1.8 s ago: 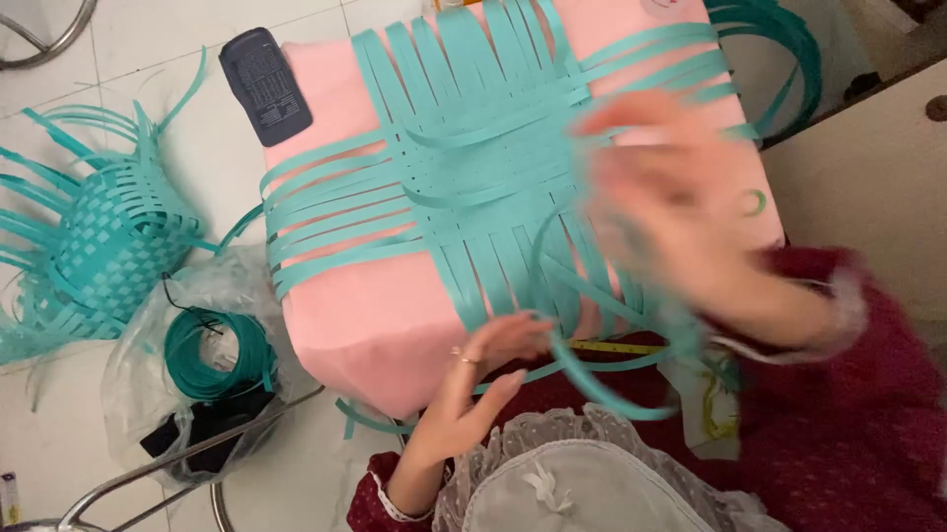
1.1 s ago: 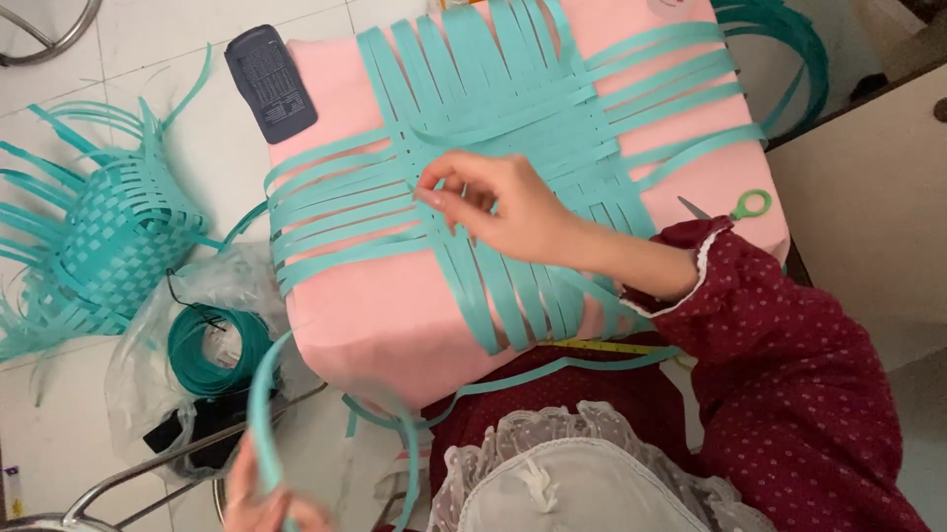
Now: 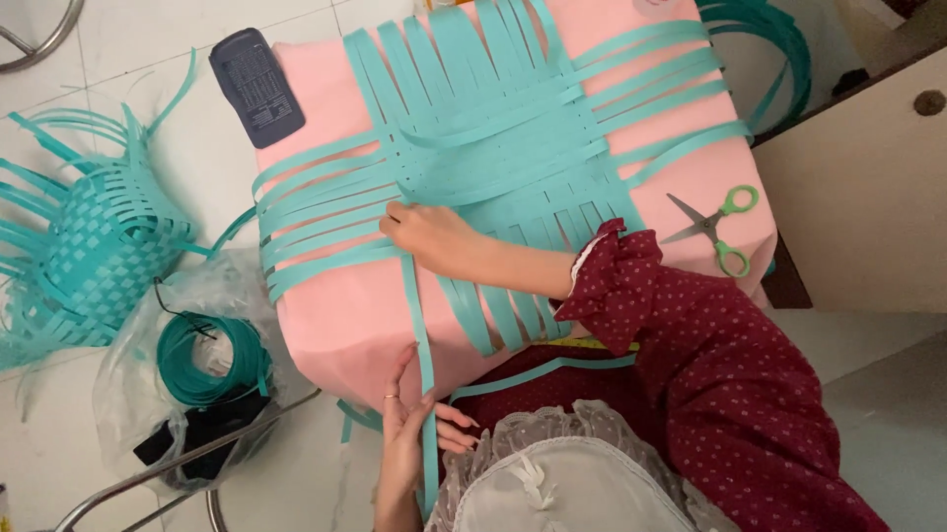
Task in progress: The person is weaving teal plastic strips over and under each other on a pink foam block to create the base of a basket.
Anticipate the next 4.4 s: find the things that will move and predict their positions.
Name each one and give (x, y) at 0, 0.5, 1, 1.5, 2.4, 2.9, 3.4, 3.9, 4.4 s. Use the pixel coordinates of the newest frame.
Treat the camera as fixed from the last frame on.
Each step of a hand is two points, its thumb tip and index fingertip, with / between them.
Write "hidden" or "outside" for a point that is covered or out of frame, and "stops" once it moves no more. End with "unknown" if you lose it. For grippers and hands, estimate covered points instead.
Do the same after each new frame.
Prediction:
teal plastic strip: (428, 392) (413, 385) (432, 376) (425, 376) stops
left hand: (429, 392)/(410, 349) (411, 391)/(400, 358) (419, 318)/(372, 280) (414, 325)/(367, 289) (410, 304)/(375, 277) (409, 303)/(375, 280) (406, 295)/(373, 273) (403, 294)/(372, 275) (413, 292)/(371, 266)
right hand: (437, 232)/(409, 240) (394, 275)/(407, 244) (398, 272)/(412, 249) (394, 269)/(413, 250) (394, 271)/(415, 253) (396, 275)/(416, 254) (394, 279)/(410, 247) (391, 216)/(398, 217) (382, 242)/(397, 228)

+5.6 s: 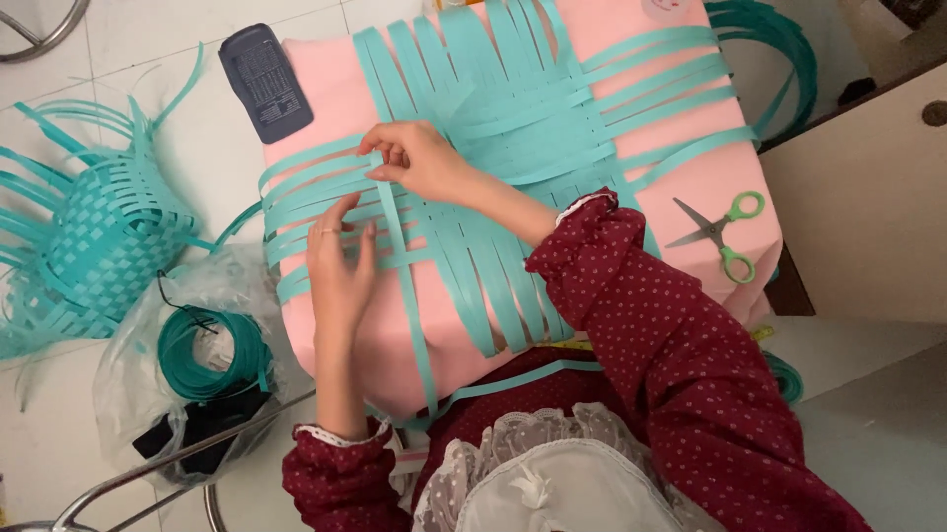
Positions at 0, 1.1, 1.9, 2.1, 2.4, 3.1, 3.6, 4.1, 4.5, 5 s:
teal plastic strip: (420, 355) (411, 354) (445, 355) (452, 356) (448, 352) (375, 349) (376, 323) (348, 360) hidden hidden
teal plastic strip: (533, 374) (533, 374) (533, 374) (533, 374) (533, 374) (533, 374) (534, 372) (497, 401) (498, 330) (343, 408)
left hand: (374, 226)/(361, 197) (378, 260)/(348, 198) (385, 238)/(377, 223) (383, 238)/(373, 224) (360, 227)/(358, 214) (361, 283)/(367, 263) (372, 262)/(366, 220) (362, 272)/(324, 249) (257, 346)/(234, 346) (278, 401)/(305, 378)
right hand: (371, 175)/(361, 152) (392, 239)/(397, 182) (419, 233)/(408, 213) (416, 235)/(405, 218) (396, 218)/(390, 198) (313, 225)/(314, 200) (448, 402)/(438, 378) (498, 401)/(467, 382) (621, 352)/(603, 349) (409, 420)/(387, 394)

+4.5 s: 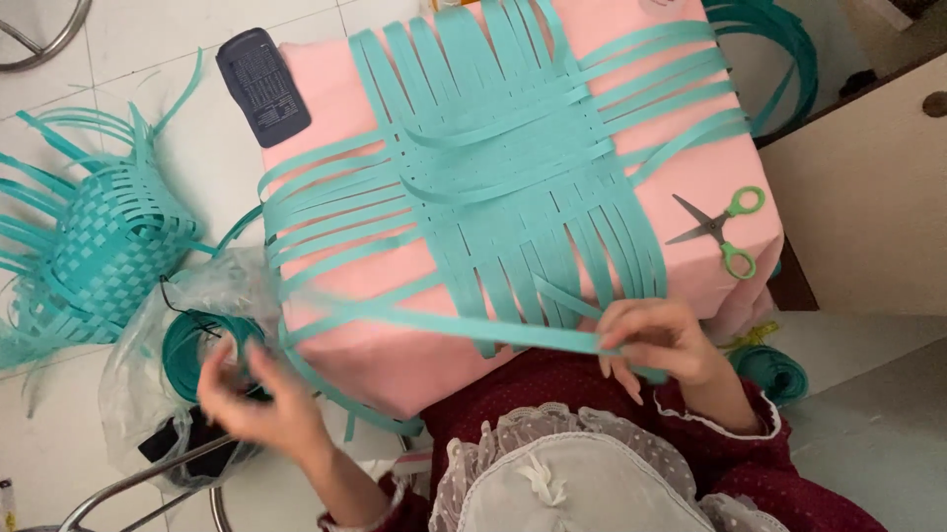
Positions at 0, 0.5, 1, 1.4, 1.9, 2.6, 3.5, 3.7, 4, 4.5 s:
teal plastic strip: (496, 331) (341, 410) (302, 417) (424, 436) (358, 419) (193, 437) (241, 422) (250, 418) (260, 413) (259, 410)
left hand: (256, 349)/(234, 350) (278, 404)/(304, 381) (231, 396)/(158, 441) (436, 445)/(399, 384) (378, 458)/(333, 393) (129, 402)/(150, 391) (191, 392)/(178, 381) (202, 389)/(187, 379) (213, 387)/(198, 378) (217, 386)/(204, 377)
right hand: (618, 352)/(599, 349) (408, 422)/(386, 396) (445, 417)/(428, 387) (469, 414)/(442, 413) (466, 304)/(457, 319) (230, 444)/(242, 434) (243, 170)/(235, 155) (257, 167)/(257, 158) (274, 173)/(269, 142) (270, 189)/(301, 177)

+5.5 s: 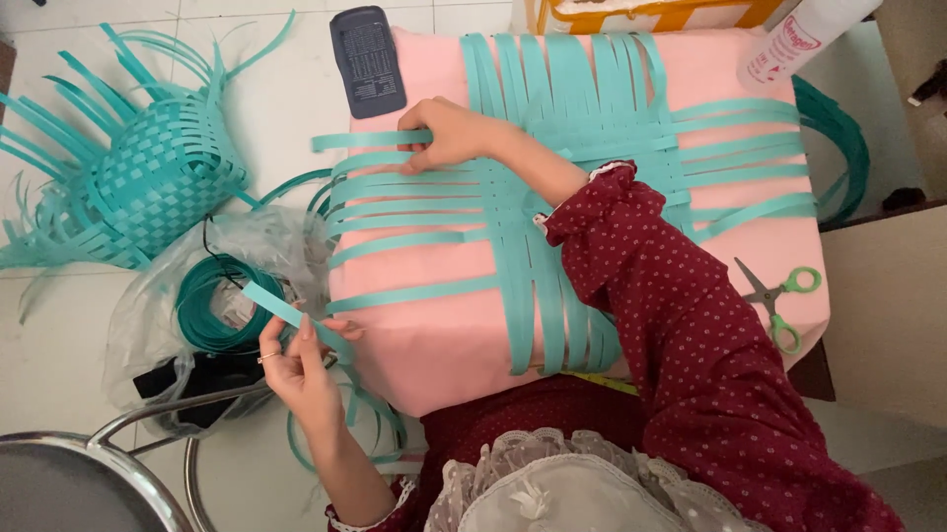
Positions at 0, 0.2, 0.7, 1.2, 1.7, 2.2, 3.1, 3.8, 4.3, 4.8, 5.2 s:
teal plastic strip: (348, 362) (348, 362) (347, 361) (350, 358) (378, 335) (373, 321) (385, 337) (399, 312) (409, 300) (410, 323) (451, 359)
left hand: (305, 328)/(291, 309) (310, 324)/(295, 305) (307, 326)/(293, 307) (315, 329)/(298, 313) (362, 304)/(356, 282) (360, 292)/(360, 276) (373, 309)/(375, 297) (390, 278)/(390, 262) (400, 263)/(392, 247) (388, 272)/(389, 271) (408, 286)/(412, 272)
right hand: (408, 171)/(413, 154) (406, 177)/(411, 158) (404, 187)/(405, 168) (413, 191)/(407, 180) (426, 231)/(409, 187) (430, 210)/(405, 193) (435, 234)/(421, 204) (426, 217)/(404, 195) (436, 276)/(388, 192) (440, 223)/(412, 200) (446, 220)/(402, 184)

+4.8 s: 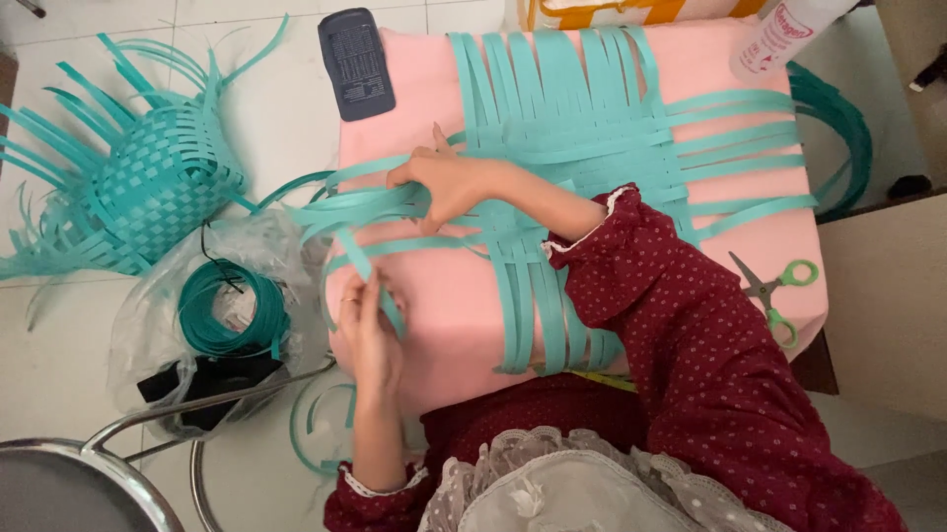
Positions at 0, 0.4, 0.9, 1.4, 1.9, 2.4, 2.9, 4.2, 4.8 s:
teal plastic strip: (398, 325) (440, 360) (403, 336) (398, 181) (449, 181) (446, 190) (466, 213) (471, 219) (474, 213)
left hand: (375, 275)/(377, 273) (396, 288)/(400, 274) (381, 185)/(368, 172) (352, 3)/(325, 14) outside/(336, 20) (375, 269)/(343, 228) (496, 358)/(487, 309) (461, 273)/(412, 159) (467, 262)/(451, 154)
right hand: (428, 224)/(400, 202) (433, 221)/(388, 186) (443, 223)/(408, 187) (430, 238)/(407, 176) (406, 76)/(403, 94) (440, 96)/(430, 81) (461, 91)/(439, 88) (486, 274)/(441, 142) (536, 252)/(513, 201)

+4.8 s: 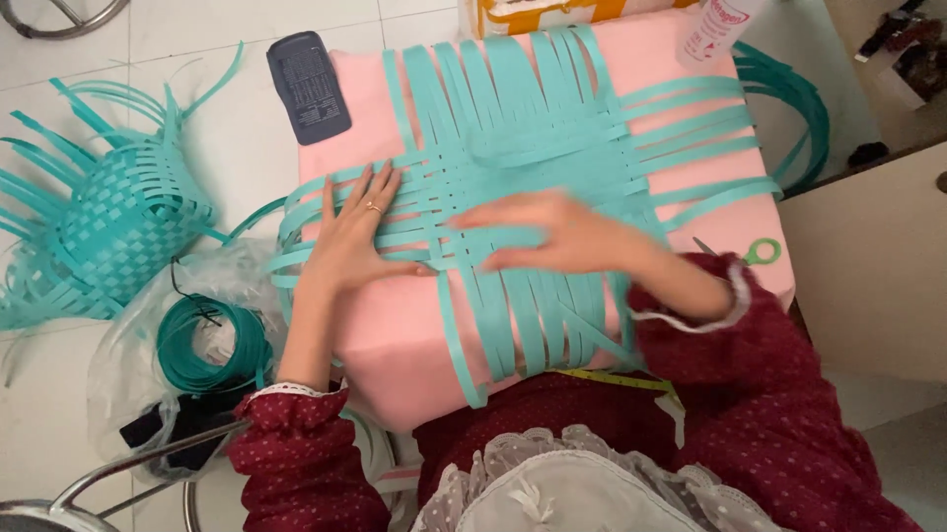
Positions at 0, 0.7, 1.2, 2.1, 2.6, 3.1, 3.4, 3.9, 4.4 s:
teal plastic strip: (431, 229) (431, 229) (431, 229) (441, 231) (438, 230) (445, 231) (442, 232) (449, 222) (449, 222)
left hand: (429, 277)/(402, 172) (457, 269)/(433, 163) (441, 271)/(408, 142) (438, 273)/(405, 164) (434, 272)/(403, 165) (436, 273)/(402, 164) (432, 273)/(397, 164) (368, 427)/(382, 440) (405, 481)/(402, 480)
right hand: (487, 264)/(460, 215) (653, 231)/(636, 100) (491, 304)/(477, 259) (448, 294)/(387, 163) (430, 298)/(373, 161) (448, 295)/(390, 162) (436, 294)/(385, 156) (576, 395)/(554, 352) (660, 364)/(653, 348)

